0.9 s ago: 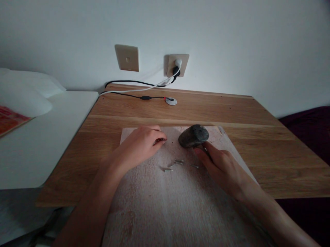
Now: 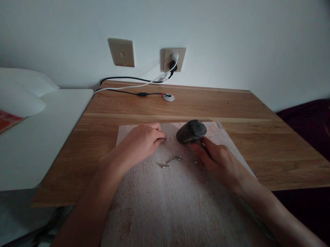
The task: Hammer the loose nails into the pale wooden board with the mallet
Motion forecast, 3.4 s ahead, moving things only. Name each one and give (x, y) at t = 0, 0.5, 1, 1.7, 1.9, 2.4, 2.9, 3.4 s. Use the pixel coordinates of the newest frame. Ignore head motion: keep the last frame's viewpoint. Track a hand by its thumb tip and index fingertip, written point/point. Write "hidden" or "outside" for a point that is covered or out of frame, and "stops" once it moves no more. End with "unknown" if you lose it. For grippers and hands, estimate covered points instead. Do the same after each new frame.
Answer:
dark rubber mallet: (200, 142) (200, 142) (199, 142) (187, 142) (196, 136) (195, 135) (196, 142) (194, 136)
left hand: (161, 138)/(164, 145) (159, 139)/(161, 141) (161, 140)/(161, 142) (160, 139)/(166, 129) (161, 140)/(166, 129) (157, 138)/(168, 128) (159, 139)/(167, 125) (158, 138)/(168, 121)
right hand: (193, 144)/(196, 152) (193, 144)/(197, 152) (194, 145)/(194, 151) (181, 145)/(183, 151) (189, 140)/(192, 149) (185, 137)/(187, 146) (190, 144)/(193, 153) (184, 139)/(186, 147)

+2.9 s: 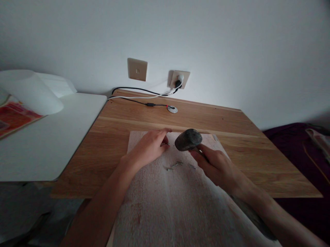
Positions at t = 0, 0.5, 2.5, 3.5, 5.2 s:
dark rubber mallet: (197, 150) (197, 144) hidden (189, 145) (215, 155)
left hand: (165, 145)/(172, 133) (164, 144)/(173, 130) (164, 145)/(173, 129) (163, 148)/(173, 126) (173, 131)/(177, 132)
right hand: (193, 150)/(194, 158) (189, 146)/(189, 153) unknown

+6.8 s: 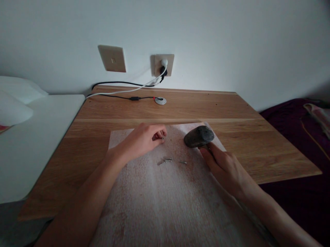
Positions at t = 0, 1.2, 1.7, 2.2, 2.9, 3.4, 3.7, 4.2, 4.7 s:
dark rubber mallet: (207, 147) (183, 143) (195, 145) (192, 140) (190, 140) (189, 138) (191, 140) (191, 139) (185, 141)
left hand: (162, 141)/(164, 139) (159, 141)/(171, 126) (158, 140)/(170, 130) (158, 140)/(169, 124) (158, 142)/(170, 125) (160, 142)/(172, 130) (160, 141)/(169, 124) stops
right hand: (201, 149)/(201, 156) (179, 145)/(180, 153) (188, 148)/(188, 156) (183, 143)/(184, 150) (181, 143)/(182, 150) (178, 141)/(179, 149) (181, 141)/(182, 148) (184, 141)/(185, 148) (178, 141)/(179, 149)

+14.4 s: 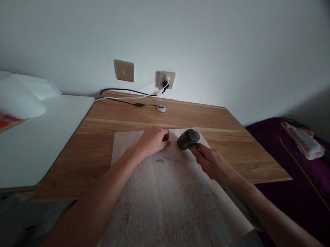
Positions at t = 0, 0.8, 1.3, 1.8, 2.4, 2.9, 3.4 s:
dark rubber mallet: (196, 148) (198, 148) (197, 149) (197, 149) (185, 142) (195, 147) (188, 138)
right hand: (193, 147)/(193, 155) (193, 149)/(189, 153) (193, 150)/(190, 154) (192, 150)/(190, 154) (182, 142)/(183, 150) (188, 147)/(189, 154) (182, 140)/(184, 148)

